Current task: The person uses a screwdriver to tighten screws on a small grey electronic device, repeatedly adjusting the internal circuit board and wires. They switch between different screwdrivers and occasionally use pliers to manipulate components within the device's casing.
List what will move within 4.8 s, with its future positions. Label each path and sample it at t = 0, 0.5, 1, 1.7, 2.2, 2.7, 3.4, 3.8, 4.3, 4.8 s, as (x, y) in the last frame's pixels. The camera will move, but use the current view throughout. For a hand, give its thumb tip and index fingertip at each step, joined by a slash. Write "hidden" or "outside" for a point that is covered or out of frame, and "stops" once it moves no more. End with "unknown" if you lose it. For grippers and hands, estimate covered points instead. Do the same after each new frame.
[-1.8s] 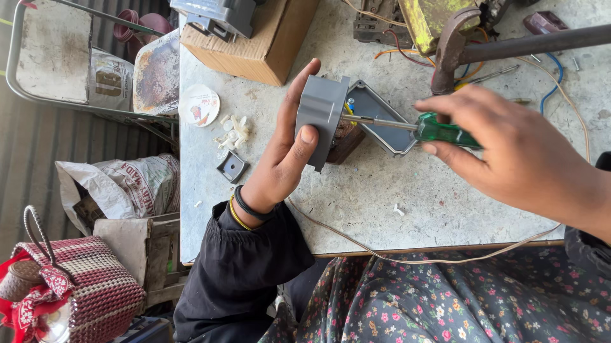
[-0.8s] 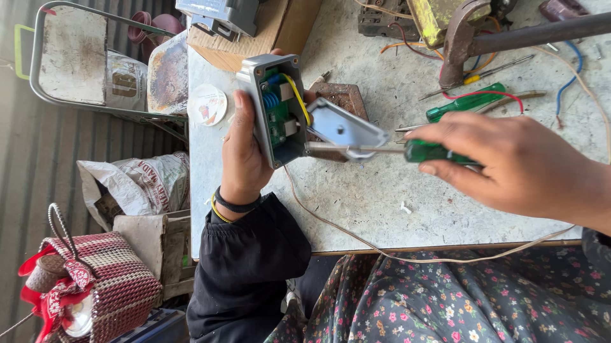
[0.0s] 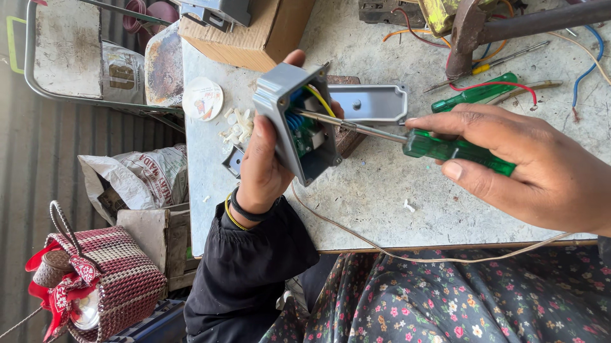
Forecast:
grey electronic device with wired lid: (298, 122) (293, 124) (301, 122) (309, 124) (312, 125) (314, 124) (317, 125) (311, 126) (314, 127) (311, 132)
large green-handled screwdriver: (418, 144) (414, 149) (422, 138) (439, 132) (432, 136) (431, 132) (435, 142) (429, 142) (434, 149) (433, 153)
left hand: (258, 121)/(293, 66) (260, 129)/(284, 68) (281, 135)/(283, 68) (297, 145)/(290, 78) (302, 149)/(294, 79) (304, 146)/(295, 81) (308, 145)/(300, 78) (300, 142)/(298, 80) (300, 144)/(302, 82) (291, 143)/(305, 84)
right hand: (449, 168)/(420, 125) (444, 178)/(416, 130) (448, 164)/(422, 116) (456, 157)/(449, 108) (451, 159)/(450, 115) (447, 157)/(448, 111) (453, 158)/(438, 126) (446, 167)/(430, 123) (447, 174)/(434, 133) (443, 175)/(439, 133)

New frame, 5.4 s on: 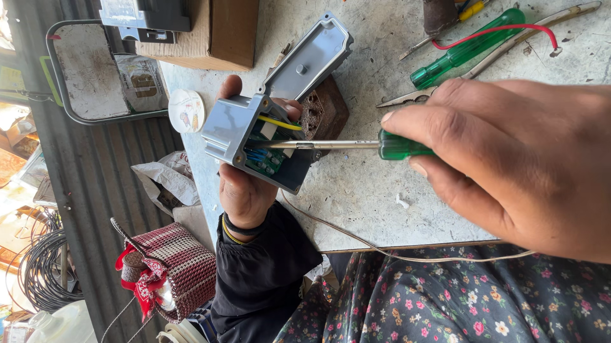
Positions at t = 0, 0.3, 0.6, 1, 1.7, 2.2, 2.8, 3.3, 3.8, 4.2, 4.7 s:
grey electronic device with wired lid: (256, 141) (256, 141) (258, 138) (260, 138) (263, 143) (264, 150) (266, 154) (254, 150) (228, 145) (213, 114) (198, 119)
large green-handled screwdriver: (391, 144) (392, 139) (398, 144) (398, 144) (412, 149) (407, 152) (413, 144) (412, 141) (364, 212) (360, 107) (353, 109)
small green screwdriver handle: (468, 49) (468, 49) (468, 49) (468, 49) (468, 49) (468, 49) (468, 49) (468, 49) (468, 49) (468, 49) (454, 56)
left hand: (224, 172)/(240, 83) (231, 178)/(235, 84) (239, 180)/(235, 83) (249, 184)/(229, 89) (273, 194)/(230, 102) (269, 200)/(229, 101) (268, 205)/(233, 110) (197, 164)/(253, 96) (173, 171)/(204, 84) (165, 131)/(204, 90) (149, 128)/(198, 94)
right hand: (424, 166)/(391, 119) (430, 166)/(395, 116) (433, 160)/(395, 119) (420, 163)/(393, 115) (443, 176)/(407, 125) (425, 187)/(406, 128) (417, 172)/(418, 106) (413, 173)/(411, 126) (428, 189)/(378, 147) (474, 51)/(434, 15) (496, 72)/(452, 58)

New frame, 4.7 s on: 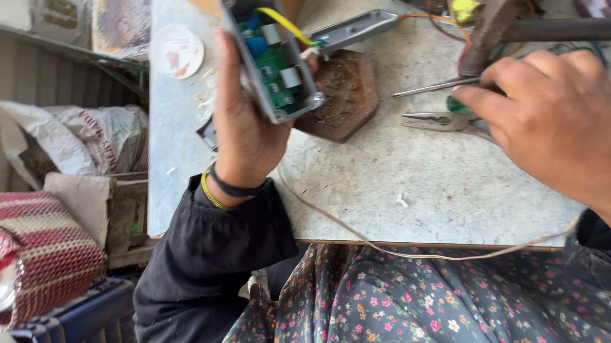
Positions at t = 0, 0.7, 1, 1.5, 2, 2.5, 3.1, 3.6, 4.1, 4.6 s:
grey electronic device with wired lid: (269, 57) (280, 56) (280, 59) (240, 56) (240, 51) (235, 33) (229, 43) (227, 43) (225, 66) (259, 83)
large green-handled screwdriver: (470, 82) (529, 62) stops
small green screwdriver handle: (460, 103) outside (583, 35) (576, 35) outside outside hidden hidden (601, 53) (562, 68)
left hand: (214, 40)/(284, 36) (224, 35)/(295, 37) (223, 33)/(295, 41) (176, 37)/(244, 28) (161, 38)/(248, 27) (150, 33)/(241, 12) (155, 45)/(236, 19) (148, 45)/(227, 15) (148, 57)/(218, 29) (189, 76)/(287, 58)
right hand: (487, 119)/(467, 100) outside/(609, 11) (550, 46)/(555, 17) (580, 15)/(539, 10) outside outside unknown

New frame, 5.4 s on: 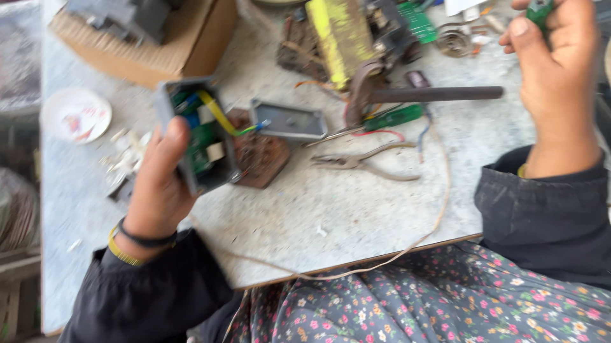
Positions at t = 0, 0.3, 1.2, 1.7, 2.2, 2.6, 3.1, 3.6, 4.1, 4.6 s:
grey electronic device with wired lid: (199, 133) (192, 136) (183, 130) (182, 138) (182, 135) (181, 130) (156, 123) (185, 130) (181, 135) (201, 128)
large green-handled screwdriver: (374, 124) (374, 124) (374, 124) (374, 124) (374, 124) (374, 124) (374, 124) (379, 138) (384, 139) (384, 139)
small green screwdriver handle: (538, 13) (586, 20) (492, 68) (477, 64) (467, 69) (476, 63) (473, 93) (471, 88) stops
screwdriver shaft with yellow sleeve: (366, 119) (366, 119) (366, 119) (366, 119) (366, 119) (366, 119) (366, 119) (366, 119) (396, 118) (462, 72)
left hand: (175, 122)/(220, 110) (163, 128)/(198, 94) (152, 117)/(196, 97) (161, 129)/(189, 92) (164, 129)/(189, 91) (162, 125)/(189, 95) (116, 111)/(168, 98) (198, 135)/(184, 92) (184, 131)/(179, 94) (229, 142)/(187, 85)
right hand: (512, 24)/(525, 6) (576, 11)/outside (476, 74)/(480, 50) (474, 61)/(477, 41) (462, 71)/(463, 50) (474, 67)/(483, 46) (454, 92)/(447, 87) (399, 124)/(390, 117) (429, 118)/(436, 115) (496, 78)/(493, 67)

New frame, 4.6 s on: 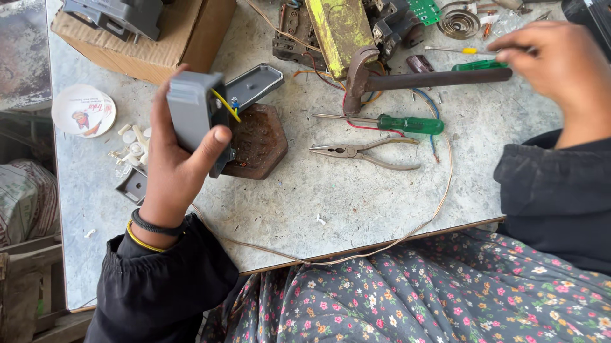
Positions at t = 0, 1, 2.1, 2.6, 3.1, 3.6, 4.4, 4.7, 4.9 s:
grey electronic device with wired lid: (200, 119) (214, 115) (214, 115) (214, 115) (214, 115) (214, 115) (219, 118) (213, 144) (216, 151)
small green screwdriver handle: (479, 66) (373, 114) (348, 125) (338, 148) (321, 172) (331, 183) (333, 149) (307, 159) hidden
screwdriver shaft with yellow sleeve: (470, 50) (377, 100) (266, 150) (282, 155) (290, 172) (289, 182) (300, 146) (275, 152) (268, 162)
left hand: (228, 133)/(185, 78) (269, 168)/(243, 119) (228, 156)/(239, 145) (244, 164)/(251, 150) (260, 177)/(269, 168) (263, 184)/(275, 182) (223, 119)/(206, 90) (213, 157)/(201, 94) (213, 153)/(208, 103)
right hand: (505, 56)/(502, 44) (396, 121)/(381, 104) (354, 136)/(358, 112) (348, 155)/(348, 138) (342, 169)/(326, 168) (335, 171)/(320, 189) (325, 164)/(305, 145) (323, 183)/(289, 153) (323, 191)/(286, 166)

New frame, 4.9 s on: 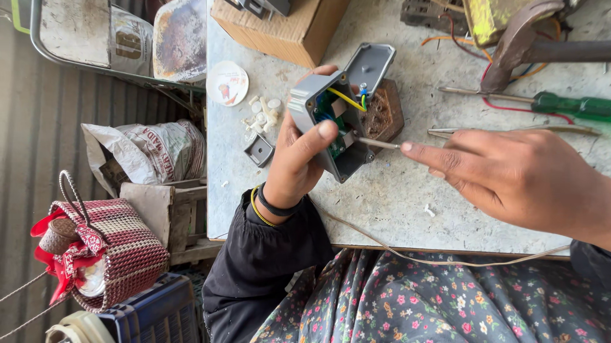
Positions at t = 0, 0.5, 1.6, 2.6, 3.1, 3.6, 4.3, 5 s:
grey electronic device with wired lid: (330, 124) (337, 132) (332, 143) (314, 121) (307, 118) (321, 132) stops
large green-handled screwdriver: (546, 103) (546, 103) (546, 103) (546, 103) (535, 113) (444, 169) (443, 170) (438, 171)
small green screwdriver handle: hidden hidden (427, 172) (458, 191) stops
screwdriver shaft with yellow sleeve: (384, 145) (394, 140) (403, 157) (427, 171) stops
left hand: (327, 129)/(328, 68) (341, 144)/(324, 95) (322, 158)/(313, 104) (279, 111)/(303, 88) (270, 106)/(288, 80) (316, 140)/(311, 94) (319, 144)/(308, 96) (327, 155)/(309, 102)
right hand: (444, 181)/(404, 147) (447, 185)/(404, 149) (427, 175)/(404, 163) (499, 150)/(501, 126) (560, 138)/(557, 117) (463, 188)/(455, 166) (466, 190)/(458, 166) (460, 192)/(450, 173)

